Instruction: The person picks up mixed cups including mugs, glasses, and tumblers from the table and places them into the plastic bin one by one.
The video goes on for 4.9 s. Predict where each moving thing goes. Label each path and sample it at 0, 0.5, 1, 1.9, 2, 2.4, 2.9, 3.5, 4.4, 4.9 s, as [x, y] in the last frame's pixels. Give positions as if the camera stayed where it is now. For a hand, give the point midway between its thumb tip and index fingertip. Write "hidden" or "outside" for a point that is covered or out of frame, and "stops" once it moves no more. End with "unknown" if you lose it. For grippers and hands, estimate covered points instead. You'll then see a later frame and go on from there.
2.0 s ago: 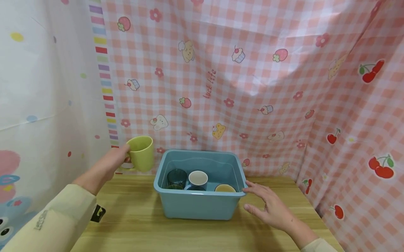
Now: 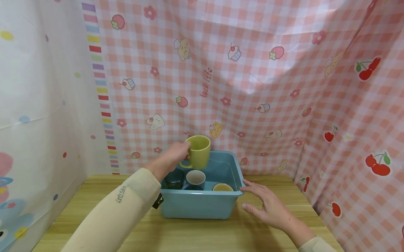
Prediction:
yellow-green mug: [199, 151] [208, 157] [213, 161] [217, 167] [217, 168] [218, 169] [218, 170] [219, 173] stops
left hand: [189, 149] [199, 156] [205, 161] [208, 167] [209, 168] [210, 170] [209, 174] [204, 173] [206, 172] [207, 173]

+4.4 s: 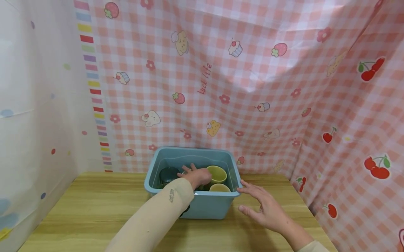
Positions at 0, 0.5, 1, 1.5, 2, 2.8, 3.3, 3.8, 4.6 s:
left hand: [202, 172] [204, 172] [208, 172] [209, 174] [204, 168] [188, 162] [177, 156] [161, 152] [132, 158]

